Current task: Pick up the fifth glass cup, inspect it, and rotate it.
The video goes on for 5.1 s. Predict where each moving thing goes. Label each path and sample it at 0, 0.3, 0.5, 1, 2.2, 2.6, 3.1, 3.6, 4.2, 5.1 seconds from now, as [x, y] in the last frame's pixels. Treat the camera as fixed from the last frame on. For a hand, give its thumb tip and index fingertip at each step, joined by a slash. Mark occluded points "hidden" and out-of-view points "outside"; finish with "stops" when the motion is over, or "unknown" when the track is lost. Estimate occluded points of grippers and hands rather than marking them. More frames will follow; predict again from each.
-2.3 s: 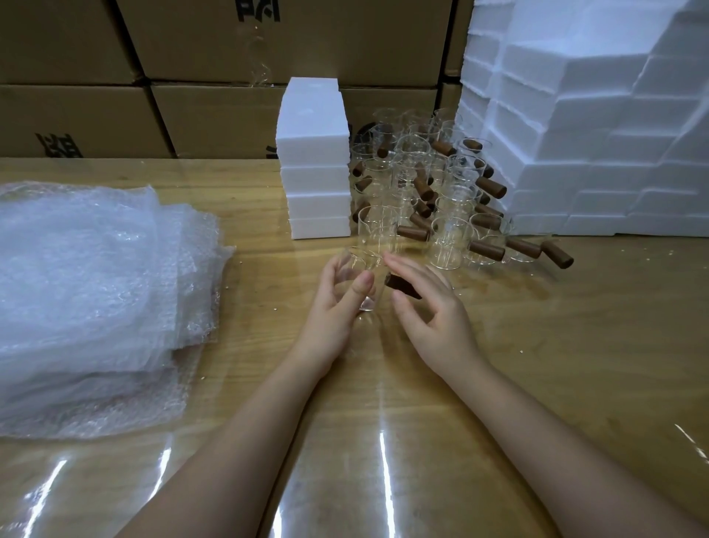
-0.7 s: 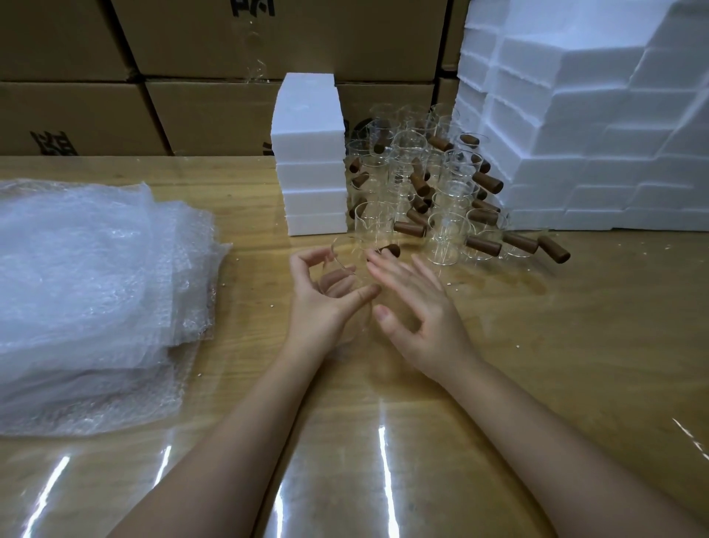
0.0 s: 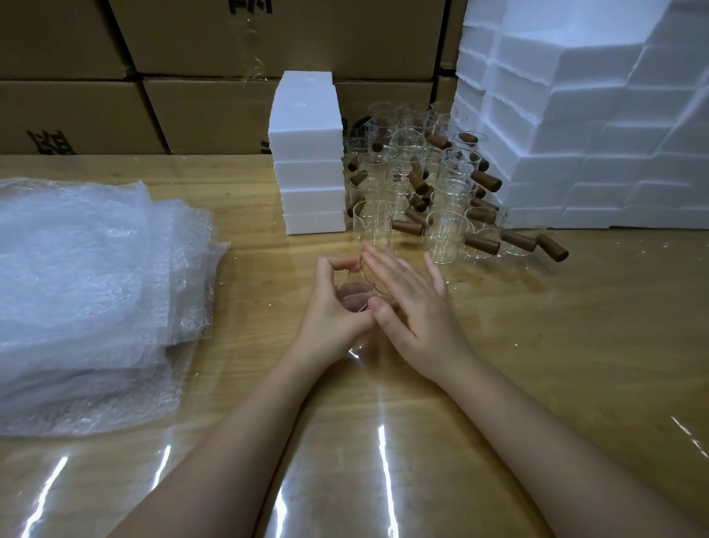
glass cup with wooden handle: [363, 282] [354, 277] [338, 277] [369, 294] [376, 299] [373, 296] [382, 292] [372, 281] [372, 289] [362, 283]
left hand: [391, 312]/[359, 266] [378, 289]/[336, 250] [349, 260]/[340, 252] [354, 257]/[367, 267] [353, 261]/[375, 286] [343, 256]/[373, 271] [409, 314]/[390, 269] [379, 311]/[366, 250] [380, 311]/[377, 254] [368, 313]/[349, 257]
right hand: [372, 292]/[363, 250] [381, 282]/[377, 248] [377, 287]/[394, 242] [356, 308]/[380, 243] [376, 313]/[393, 238] [354, 333]/[395, 236] [381, 309]/[401, 238] [404, 290]/[404, 249] [413, 266]/[427, 302] [412, 273]/[403, 269]

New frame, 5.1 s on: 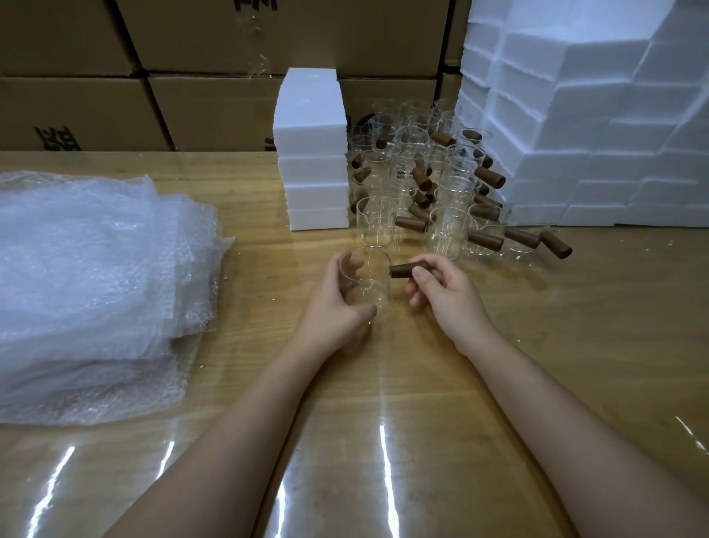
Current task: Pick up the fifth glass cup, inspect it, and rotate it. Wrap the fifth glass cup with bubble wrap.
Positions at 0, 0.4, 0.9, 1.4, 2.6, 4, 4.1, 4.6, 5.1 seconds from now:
bubble wrap sheet: [73, 253] [73, 253] [73, 253] [50, 260] [345, 257] [364, 218] [363, 217] [591, 120] [417, 169]
left hand: [371, 308]/[352, 252] [374, 314]/[344, 249] [311, 264]/[314, 228] [120, 249]/[115, 252] [239, 176]/[307, 210] [280, 205]/[283, 227] [279, 204]/[281, 224] [320, 181]/[330, 188] [370, 288]/[367, 283]
right hand: [416, 268]/[406, 264] [413, 268]/[405, 264] [408, 272]/[406, 266] [409, 274]/[406, 268] [421, 234]/[430, 226] [442, 228]/[432, 219] [442, 230]/[430, 217] [571, 127]/[605, 134] [425, 243]/[413, 246]

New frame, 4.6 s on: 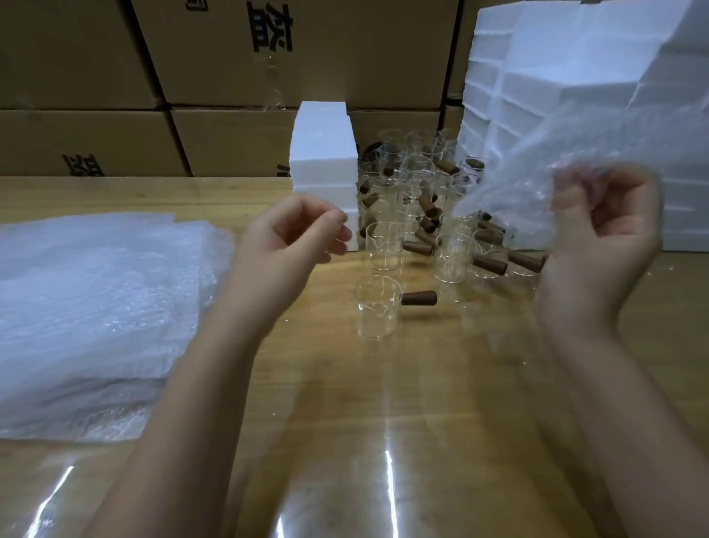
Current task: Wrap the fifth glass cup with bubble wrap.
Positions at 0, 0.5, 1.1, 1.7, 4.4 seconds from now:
bubble wrap sheet: [582, 166] [426, 203] [379, 240] [375, 250] [421, 268]
left hand: [338, 214]/[347, 221] [382, 312]/[379, 307] [375, 251]/[390, 264] [395, 242]/[363, 202] [446, 260]/[445, 258]
right hand: [566, 169]/[596, 176] [433, 269]/[422, 272] [396, 269]/[415, 269] [412, 254]/[410, 311] [419, 311]/[433, 334]

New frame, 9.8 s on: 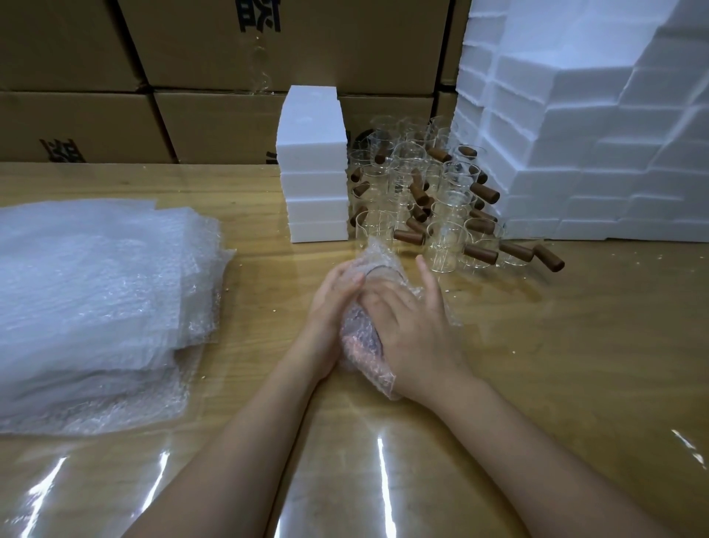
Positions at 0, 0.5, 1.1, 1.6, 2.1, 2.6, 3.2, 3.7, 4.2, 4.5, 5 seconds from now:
glass cup with wooden handle: [372, 302] [337, 292] [371, 301] [350, 293] [372, 301] [342, 284] [370, 295] [345, 288] [348, 288] [353, 290] [378, 286]
bubble wrap sheet: [372, 313] [348, 286] [378, 312] [350, 299] [372, 303] [342, 288] [368, 294] [346, 292] [347, 284] [352, 285] [378, 282]
left hand: [364, 275]/[367, 254] [316, 269]/[336, 258] [387, 289]/[364, 258] [340, 280]/[343, 265] [373, 294]/[370, 257] [326, 263]/[336, 259] [367, 291]/[364, 261] [333, 275]/[339, 259] [346, 267]/[329, 259] [349, 272]/[334, 261] [375, 285]/[353, 255]
right hand: [366, 321]/[361, 292] [444, 294]/[426, 267] [351, 331]/[367, 263] [376, 309]/[356, 301] [372, 325]/[369, 285] [362, 325]/[335, 311] [351, 331]/[367, 299] [381, 308]/[363, 284] [353, 323]/[342, 290] [341, 317]/[346, 288] [383, 293]/[397, 254]

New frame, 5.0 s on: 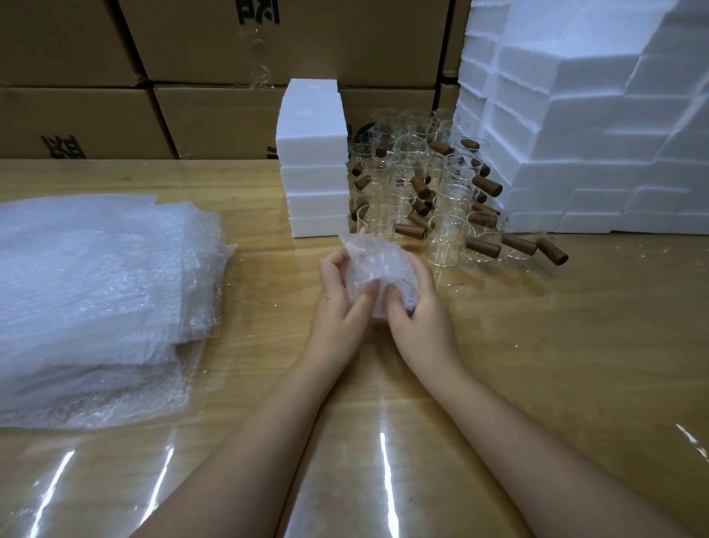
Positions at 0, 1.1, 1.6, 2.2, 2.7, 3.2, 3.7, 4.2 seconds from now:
glass cup with wooden handle: [379, 280] [395, 291] [374, 286] [409, 288] [375, 291] [379, 297] stops
bubble wrap sheet: [379, 276] [395, 289] [374, 285] [409, 287] [375, 291] stops
left hand: [376, 279]/[354, 249] [394, 302]/[367, 272] [356, 300]/[352, 273] [408, 323]/[401, 250] [402, 302]/[363, 257] [390, 318]/[370, 260] [399, 309]/[373, 264] [397, 309]/[373, 264]
right hand: [385, 287]/[398, 248] [403, 312]/[417, 280] [377, 299]/[393, 257] [415, 291]/[419, 287] [411, 283]/[404, 265] [349, 312]/[364, 297] [386, 285]/[386, 275] [380, 290]/[385, 300]

